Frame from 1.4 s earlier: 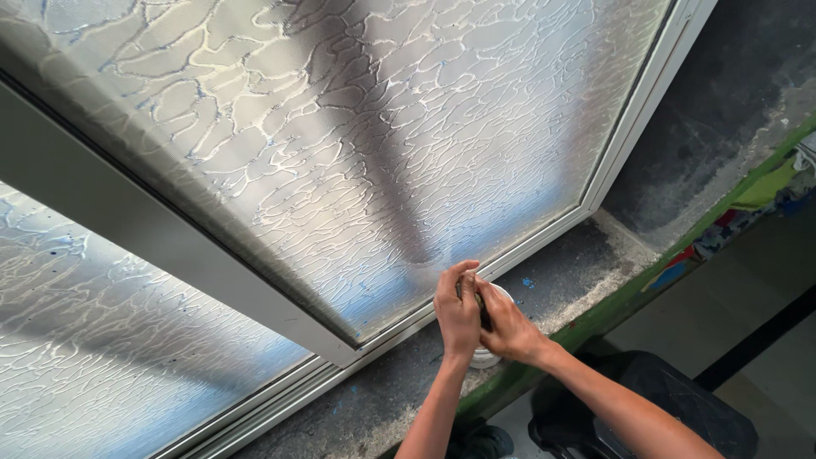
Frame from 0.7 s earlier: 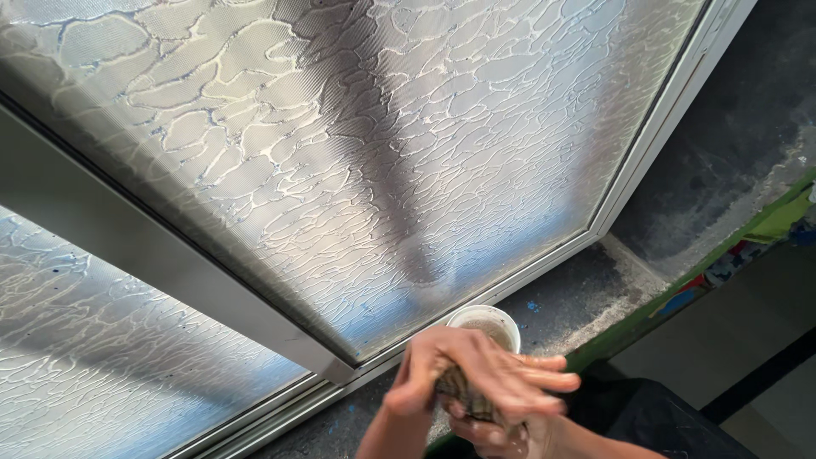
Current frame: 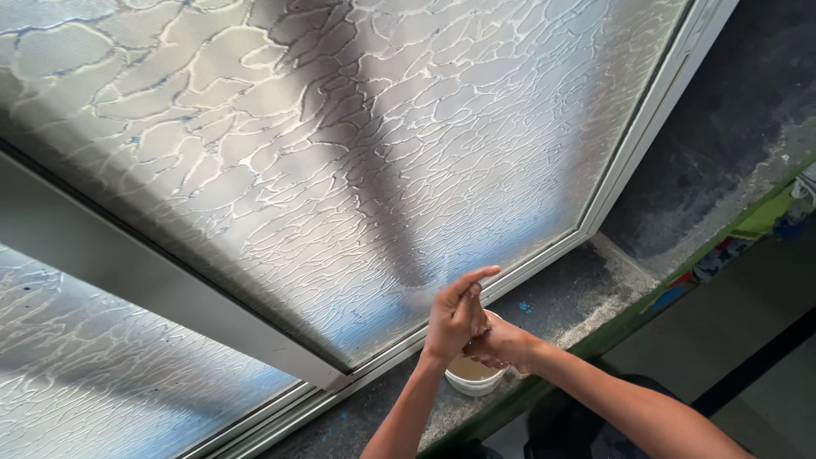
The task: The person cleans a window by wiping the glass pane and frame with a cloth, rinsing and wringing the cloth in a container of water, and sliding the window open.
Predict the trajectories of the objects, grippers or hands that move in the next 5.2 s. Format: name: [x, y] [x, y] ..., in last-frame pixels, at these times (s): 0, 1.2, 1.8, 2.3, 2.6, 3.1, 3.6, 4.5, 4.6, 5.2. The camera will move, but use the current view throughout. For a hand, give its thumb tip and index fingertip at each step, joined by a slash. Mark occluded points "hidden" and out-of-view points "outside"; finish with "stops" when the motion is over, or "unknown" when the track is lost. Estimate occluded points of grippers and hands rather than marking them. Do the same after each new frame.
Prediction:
yellow and grey checked cloth: [476, 334] [476, 329] [471, 316] [486, 357] [471, 368] hidden hidden hidden hidden hidden
left hand: [478, 285]/[498, 270] [461, 279]/[476, 273] [453, 283]/[448, 266] [458, 335]/[508, 313] [479, 308]/[516, 288] [475, 275]/[486, 256] [470, 273]/[483, 260] [465, 275]/[481, 267] [464, 276]/[480, 268] [463, 277]/[481, 274]
right hand: [467, 348]/[467, 335] [455, 332]/[468, 308] [459, 329]/[472, 301] [495, 392]/[467, 392] [498, 372]/[478, 381] [458, 333]/[462, 314] [461, 323]/[472, 306] stops

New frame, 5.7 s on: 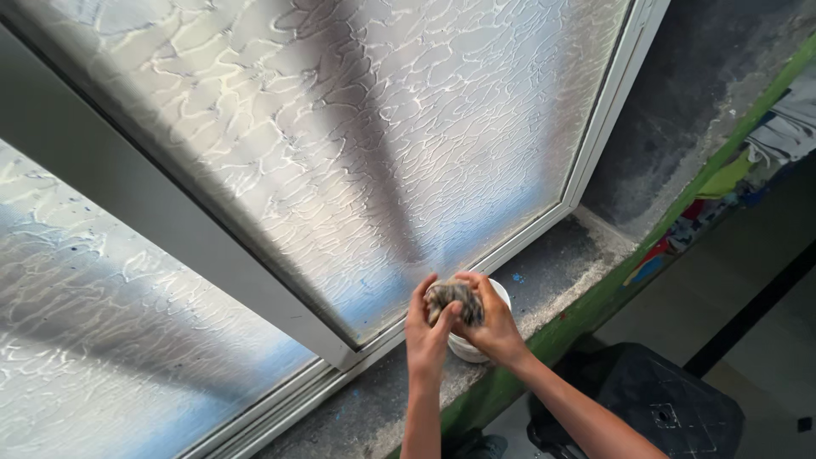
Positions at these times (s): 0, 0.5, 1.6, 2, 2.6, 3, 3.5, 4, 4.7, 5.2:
yellow and grey checked cloth: [454, 303] [371, 380] outside outside outside outside [54, 367] [146, 317] [290, 377] [259, 410]
left hand: [463, 305]/[437, 275] [355, 390]/[363, 357] outside/[321, 442] outside outside outside outside [176, 332]/[144, 301] [315, 387]/[314, 367] [243, 437]/[248, 410]
right hand: [444, 320]/[461, 277] [407, 379]/[409, 346] outside/[391, 453] outside outside/[330, 451] [279, 439]/[282, 436] [87, 232]/[81, 215] [134, 265]/[127, 223] [278, 359]/[310, 328] [287, 387]/[316, 369]

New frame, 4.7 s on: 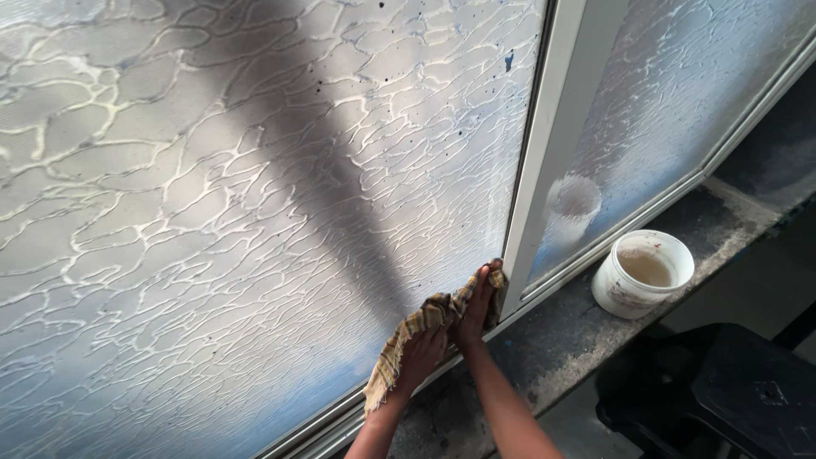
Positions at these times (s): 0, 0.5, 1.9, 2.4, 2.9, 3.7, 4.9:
yellow and grey checked cloth: [436, 325] [401, 358] [425, 297] [405, 304] [281, 323] [26, 406] outside
left hand: [442, 343]/[446, 322] [389, 384]/[395, 355] [411, 313]/[426, 283] [384, 328]/[387, 309] [277, 345]/[254, 338] [99, 416]/[5, 417] [399, 38]/outside
right hand: [444, 300]/[483, 269] [429, 337]/[453, 322] [454, 276]/[484, 244] [401, 295]/[395, 270] [258, 340]/[233, 304] outside outside

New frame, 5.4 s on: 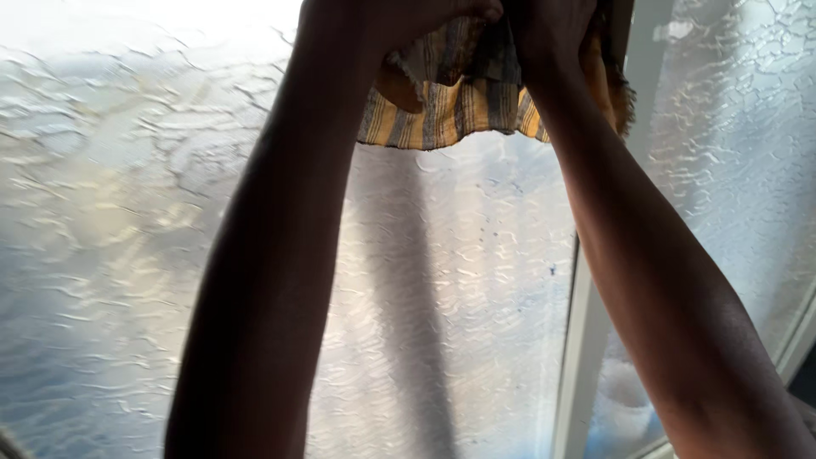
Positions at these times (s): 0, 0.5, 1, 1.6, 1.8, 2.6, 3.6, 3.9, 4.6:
yellow and grey checked cloth: [413, 125] [337, 44] [136, 71] outside outside [376, 35] [474, 25] outside [33, 3]

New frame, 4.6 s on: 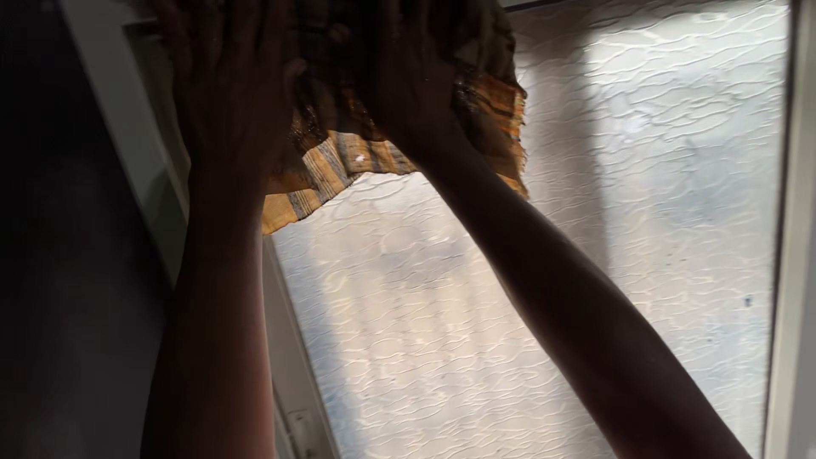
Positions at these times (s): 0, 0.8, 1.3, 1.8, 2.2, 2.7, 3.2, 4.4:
yellow and grey checked cloth: [351, 102] [228, 144] [242, 240] [292, 374] [338, 455] outside outside [339, 285]
left hand: [301, 71]/outside [225, 116]/[114, 60] [263, 290]/[184, 255] [313, 444]/[265, 411] outside outside outside [379, 343]/[323, 321]
right hand: [356, 39]/outside [167, 21]/[131, 15] [161, 234]/[178, 176] [239, 401]/[241, 340] outside/[289, 432] outside outside unknown

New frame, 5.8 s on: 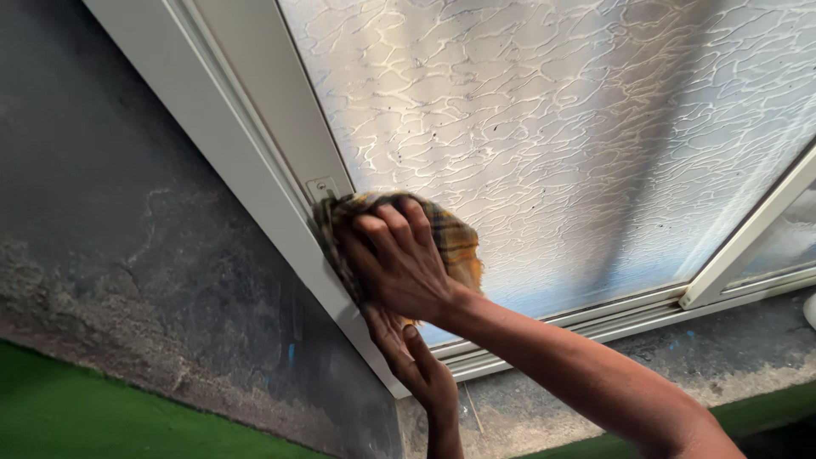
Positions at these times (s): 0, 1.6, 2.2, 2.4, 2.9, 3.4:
yellow and grey checked cloth: [402, 242] outside [430, 248] [436, 281] [460, 345] [473, 339]
left hand: [406, 328]/[368, 305] [369, 17]/outside [421, 298]/[401, 278] [427, 320]/[408, 305] [454, 379]/[435, 359] [483, 383]/[451, 358]
right hand: [356, 262]/[342, 224] outside [407, 280]/[405, 263] [422, 308]/[419, 297] [449, 373]/[428, 357] [489, 367]/[481, 344]

